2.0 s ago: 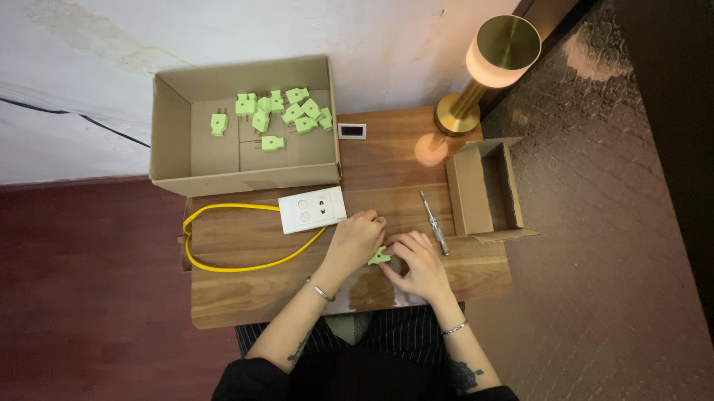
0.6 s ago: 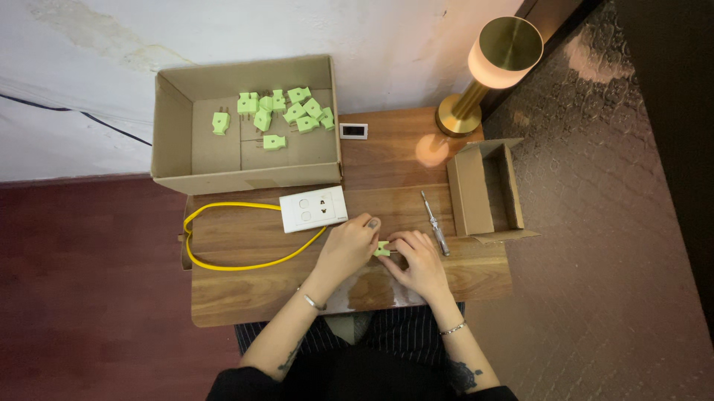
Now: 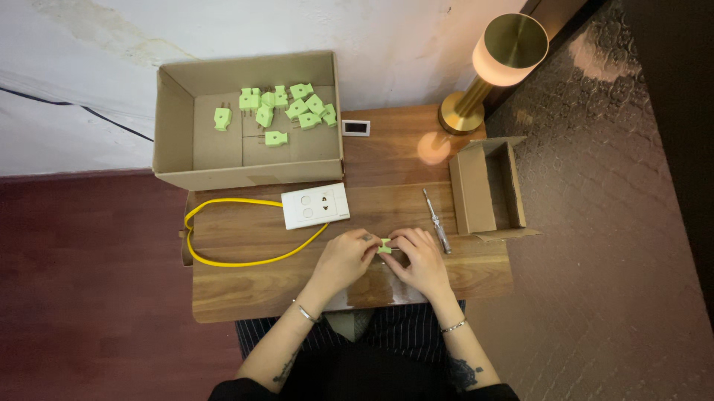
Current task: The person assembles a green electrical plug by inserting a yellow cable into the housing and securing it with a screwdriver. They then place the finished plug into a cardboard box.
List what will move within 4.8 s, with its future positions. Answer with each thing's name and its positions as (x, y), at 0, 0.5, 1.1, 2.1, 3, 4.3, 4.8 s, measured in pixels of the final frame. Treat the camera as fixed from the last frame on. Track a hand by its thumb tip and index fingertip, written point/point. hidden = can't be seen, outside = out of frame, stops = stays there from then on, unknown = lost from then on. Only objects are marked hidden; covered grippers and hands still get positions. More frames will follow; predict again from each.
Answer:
light green two-pin plug: (384, 245) (385, 245) (384, 246) (382, 245) (374, 241) stops
left hand: (375, 251)/(374, 249) (378, 252)/(380, 247) (378, 252)/(380, 243) (376, 256)/(377, 247) (376, 253)/(373, 246) (365, 233)/(361, 244) (366, 234)/(361, 248)
right hand: (384, 255)/(388, 247) (386, 256)/(389, 248) (384, 255)/(388, 248) (391, 246)/(388, 239) (400, 235)/(394, 232) (378, 243)/(374, 239) (376, 241)/(373, 240)

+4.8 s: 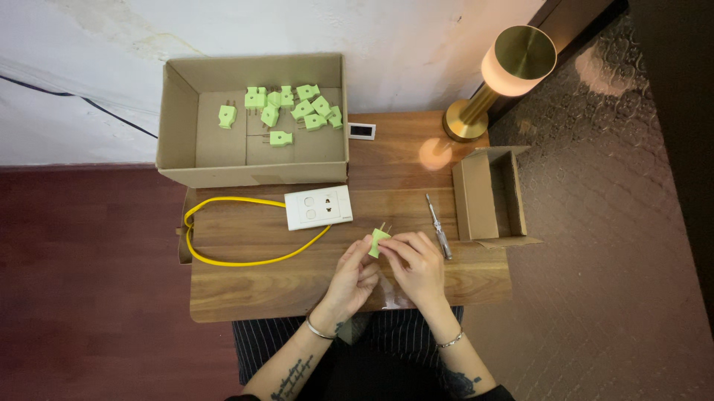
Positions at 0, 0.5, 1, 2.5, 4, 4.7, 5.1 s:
clear-handled screwdriver: (438, 228) (438, 228) (438, 228) (417, 264) (418, 265) (416, 265) (420, 262)
left hand: (371, 239)/(366, 252) (377, 243)/(381, 248) (385, 257)/(386, 245) (376, 246)/(377, 240) (378, 247)/(377, 244) (380, 246)/(378, 244) (384, 250)/(381, 249)
right hand: (382, 246)/(380, 245) (389, 241)/(387, 231) (393, 242)/(390, 236) (425, 274)/(422, 266) (424, 273)/(423, 268) (419, 275)/(419, 269) (422, 264)/(432, 267)

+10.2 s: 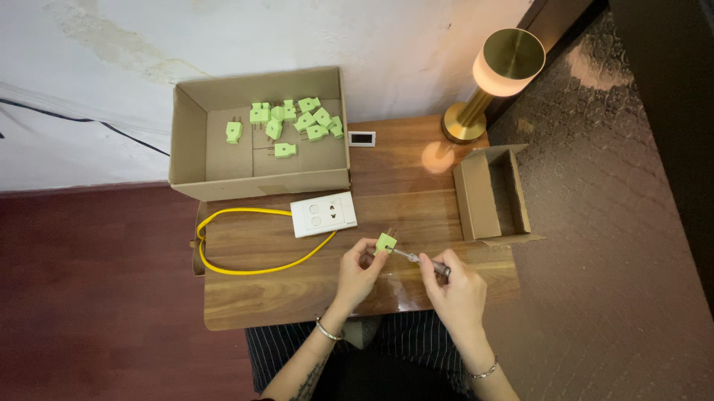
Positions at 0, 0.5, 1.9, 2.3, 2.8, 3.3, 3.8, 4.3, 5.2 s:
right hand: (423, 259)/(435, 273) (417, 267)/(410, 260) (426, 270)/(428, 244) (421, 268)/(422, 259) (419, 262)/(433, 273) (421, 269)/(422, 266) (425, 270)/(425, 270) (424, 270)/(424, 270) (419, 266)/(423, 259)

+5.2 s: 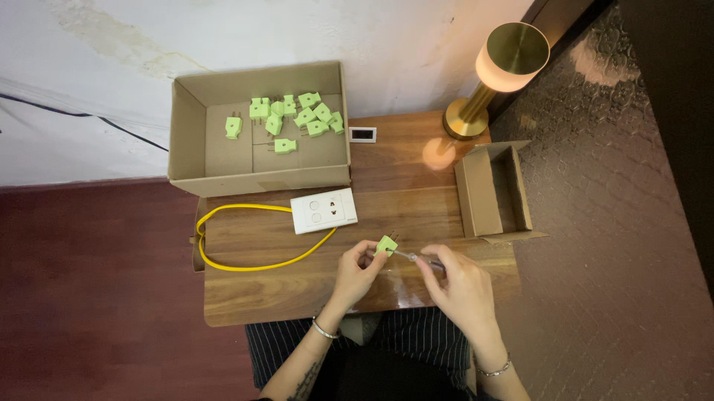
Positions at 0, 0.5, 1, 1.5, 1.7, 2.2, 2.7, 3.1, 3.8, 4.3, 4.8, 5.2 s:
clear-handled screwdriver: (421, 260) (419, 262) (419, 262) (419, 261) (417, 262) (415, 259) (418, 259) (417, 263) (418, 263) (419, 262) (421, 259) (451, 243)
right hand: (419, 263)/(424, 256) (417, 266)/(423, 266) (415, 265)/(428, 268) (417, 268)/(421, 262) (414, 267)/(423, 263) (409, 263)/(422, 262) (412, 262)/(418, 258) (414, 267)/(419, 264) (406, 263)/(420, 263) (407, 261)/(420, 265) (413, 261)/(419, 261) (449, 248)/(453, 245)

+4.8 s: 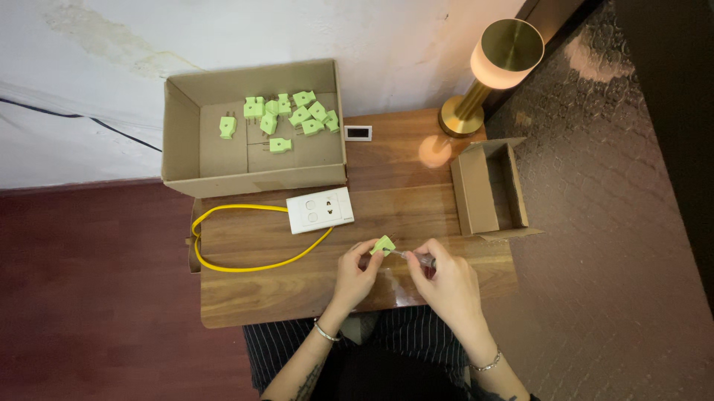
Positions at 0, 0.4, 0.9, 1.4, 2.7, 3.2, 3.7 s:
light green two-pin plug: (383, 246) (376, 242) (379, 245) (379, 246) hidden (488, 226) (487, 229)
clear-handled screwdriver: (417, 257) (447, 241) (436, 224) (439, 215) stops
left hand: (382, 252)/(383, 240) (373, 250)/(374, 241) (376, 252)/(376, 242) (376, 253)/(376, 244) (491, 214)/(494, 215) (483, 223)/(486, 224) (487, 222)/(486, 228)
right hand: (409, 259)/(415, 259) (446, 246)/(449, 243) (437, 236)/(443, 237) (474, 235)/(486, 221) (463, 244)/(470, 240) (502, 242)/(524, 214) (508, 243)/(536, 215)

